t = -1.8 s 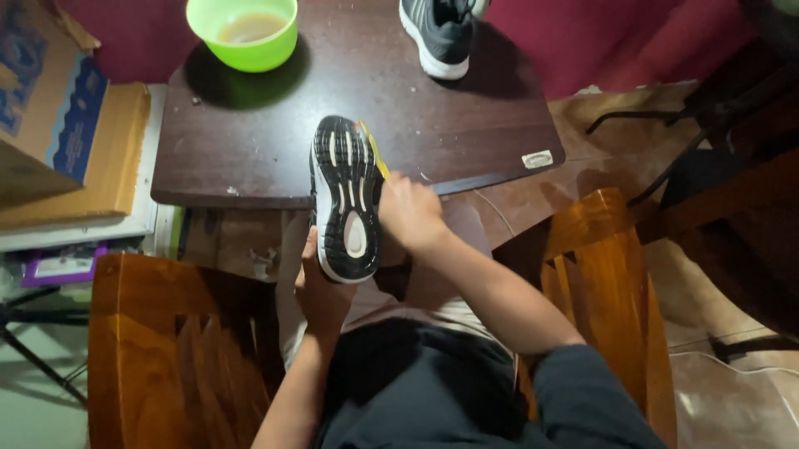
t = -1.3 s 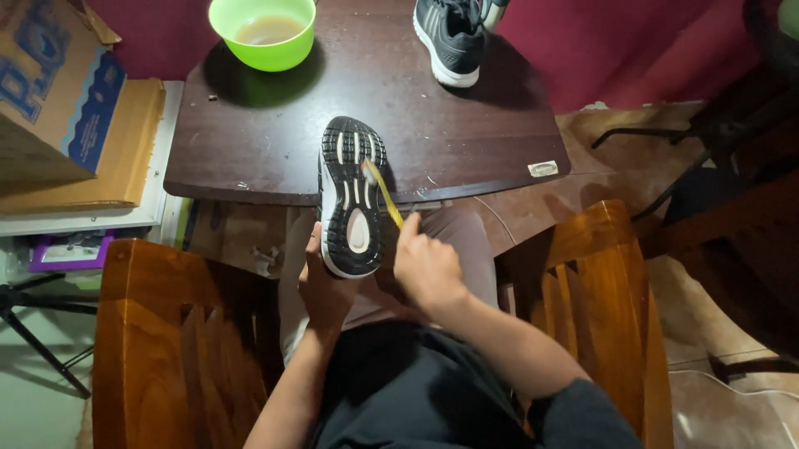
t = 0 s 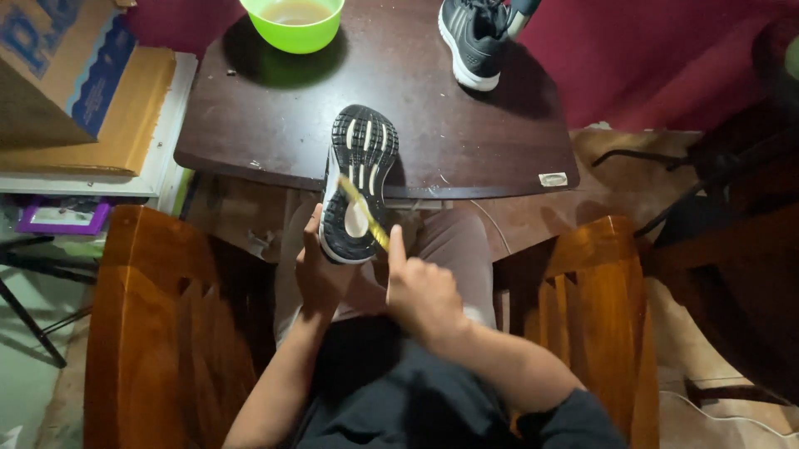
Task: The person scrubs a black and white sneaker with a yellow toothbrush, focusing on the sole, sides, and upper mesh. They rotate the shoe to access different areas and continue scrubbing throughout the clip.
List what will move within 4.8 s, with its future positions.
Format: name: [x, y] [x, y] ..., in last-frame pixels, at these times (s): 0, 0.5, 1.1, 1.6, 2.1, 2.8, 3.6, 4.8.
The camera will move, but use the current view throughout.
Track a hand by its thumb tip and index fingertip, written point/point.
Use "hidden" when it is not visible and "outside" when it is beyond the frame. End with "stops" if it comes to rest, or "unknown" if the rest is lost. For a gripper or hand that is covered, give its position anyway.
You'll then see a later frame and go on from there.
yellow toothbrush: [372, 222] [397, 198] [411, 191] [402, 217] [396, 245] [422, 186] [386, 236] [402, 189]
left hand: [363, 248]/[318, 208] [346, 249]/[334, 200] [319, 240]/[334, 210] [313, 235]/[331, 213] [312, 232]/[329, 212] [304, 238]/[329, 216] [327, 236]/[306, 218] [340, 236]/[321, 214]
right hand: [406, 276]/[398, 227] [439, 252]/[425, 201] [466, 229]/[427, 203] [459, 249]/[429, 219] [460, 250]/[428, 229] [468, 200]/[446, 195] [437, 246]/[411, 224] [441, 239]/[404, 206]

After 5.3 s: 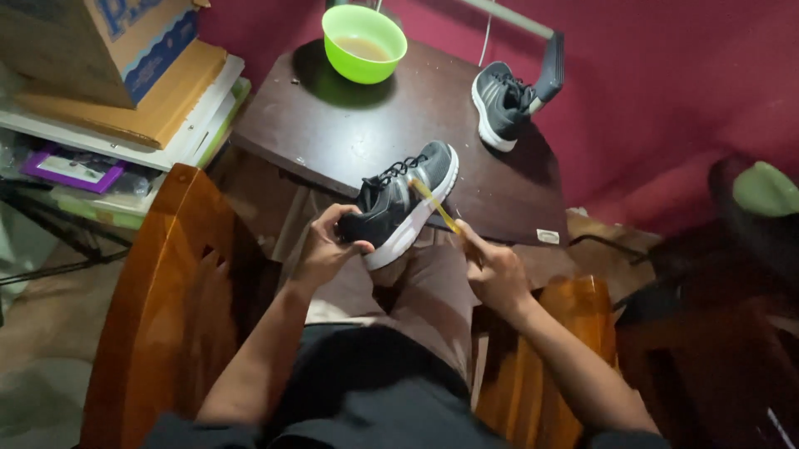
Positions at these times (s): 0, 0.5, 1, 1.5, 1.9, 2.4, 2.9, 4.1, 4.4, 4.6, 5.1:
black and white sneaker: [399, 205] [400, 198] [405, 211] [384, 203] [398, 208] [414, 201] [426, 198] [422, 202] [415, 201] [415, 202] [418, 212]
yellow toothbrush: [442, 213] [449, 207] [466, 199] [442, 215] [475, 170] [481, 158] [455, 196] [482, 210] [471, 226] [465, 221] [443, 254]
left hand: [378, 244]/[362, 212] [371, 232]/[361, 208] [368, 244]/[363, 217] [341, 253]/[342, 220] [366, 267]/[376, 239] [401, 271]/[409, 257] [407, 272]/[420, 262] [416, 285]/[421, 272] [404, 268]/[399, 250] [395, 262]/[383, 234] [401, 262]/[377, 216]
right hand: [465, 268]/[446, 233] [472, 259]/[455, 225] [482, 236]/[469, 206] [477, 248]/[463, 221] [487, 206]/[479, 183] [491, 189]/[484, 167] [498, 226]/[481, 196] [503, 239]/[495, 219] [496, 254]/[488, 238] [491, 254]/[482, 254] [481, 277]/[468, 257]

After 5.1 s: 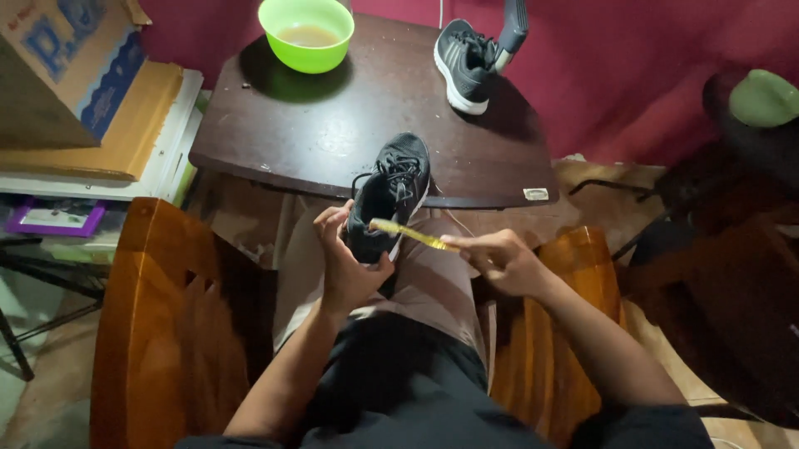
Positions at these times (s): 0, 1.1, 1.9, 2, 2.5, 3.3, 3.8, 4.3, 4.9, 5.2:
black and white sneaker: [388, 200] [396, 184] [396, 186] [397, 181] [386, 179] [383, 181] [382, 170] [372, 170] stops
yellow toothbrush: [422, 237] [457, 209] hidden hidden hidden [510, 208] [582, 173] [544, 155] [419, 232] [397, 225]
left hand: [383, 253]/[344, 214] [406, 247]/[413, 242] [404, 243]/[404, 243] [401, 241]/[400, 239] [388, 240]/[378, 237] [390, 239]/[385, 219] [405, 218]/[348, 176] [372, 233]/[346, 177] [377, 250]/[347, 194] [379, 247]/[345, 197]
right hand: [465, 253]/[447, 236] [478, 221]/[460, 218] [455, 205]/[459, 199] [446, 218]/[463, 208] [387, 286]/[385, 275] [490, 239]/[507, 221] [638, 184]/[642, 182] [593, 162]/[580, 162] [425, 233]/[419, 229] [420, 223]/[419, 233]

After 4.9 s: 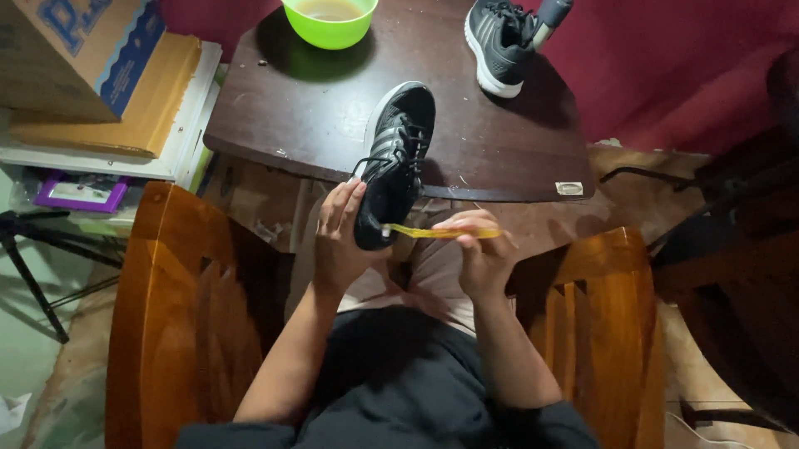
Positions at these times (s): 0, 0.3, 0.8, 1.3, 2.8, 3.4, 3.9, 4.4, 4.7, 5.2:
yellow toothbrush: [439, 232] [415, 221] [458, 204] [445, 188] [507, 183] [444, 190] [451, 212] [446, 237] [433, 228] [441, 214]
left hand: [394, 243]/[364, 183] [395, 239]/[362, 186] [405, 237]/[374, 185] [405, 242]/[377, 186] [415, 240]/[380, 189] [417, 240]/[375, 189] [422, 237]/[372, 189] [420, 238]/[369, 190] [410, 241]/[377, 199] [401, 225]/[370, 182]
right hand: [447, 234]/[439, 228] [441, 219]/[439, 230] [449, 193]/[449, 198] [459, 186]/[469, 181] [542, 182]/[547, 191] [466, 186]/[467, 188] [455, 208]/[447, 206] [440, 226]/[437, 213] [447, 239]/[440, 220] [457, 212]/[445, 207]

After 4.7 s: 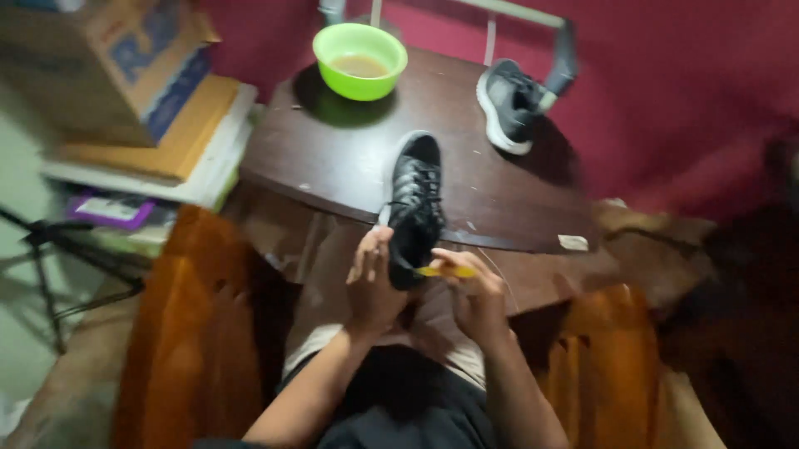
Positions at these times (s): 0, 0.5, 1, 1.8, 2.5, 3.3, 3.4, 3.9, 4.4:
yellow toothbrush: [442, 271] [449, 258] [461, 246] [448, 228] [464, 232] [437, 232] [440, 253] [461, 259] [449, 236]
left hand: [417, 281]/[390, 239] [411, 266]/[385, 223] [415, 276]/[387, 220] [425, 270]/[389, 218] [425, 270]/[392, 218] [420, 273]/[394, 221] [423, 272]/[393, 221] [424, 270]/[389, 224] [419, 267]/[385, 219]
right hand: [454, 283]/[448, 264] [464, 258]/[454, 251] [460, 244]/[453, 243] [465, 238]/[454, 230] [477, 235]/[465, 224] [442, 251]/[434, 239] [441, 263]/[435, 257] [459, 258]/[461, 263] [469, 229]/[465, 233]

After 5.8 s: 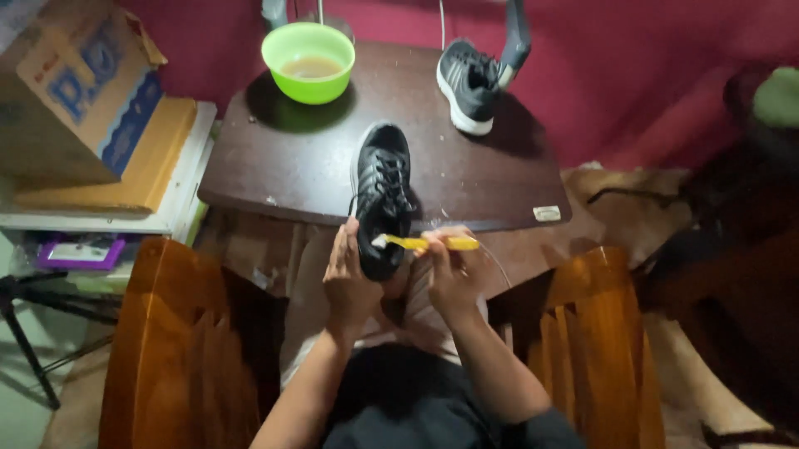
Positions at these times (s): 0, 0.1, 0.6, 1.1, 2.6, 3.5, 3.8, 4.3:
black and white sneaker: [382, 201] [381, 184] [382, 198] [385, 190] [383, 190] [376, 195] stops
yellow toothbrush: [426, 243] [415, 227] [432, 253] [420, 241] [427, 220] [398, 255] [389, 226] [395, 214]
left hand: [373, 253]/[353, 214] [379, 253]/[354, 214] [399, 257]/[355, 213] [395, 258]/[357, 212] [390, 263]/[356, 213] [368, 252]/[347, 212] [393, 253]/[350, 213] [394, 252]/[347, 209]
right hand: [415, 229]/[420, 234] [415, 231]/[421, 235] [430, 240]/[421, 240] [433, 243]/[421, 210] [443, 235]/[438, 225] [394, 268]/[396, 260] [395, 250]/[390, 245] [397, 233]/[386, 226]

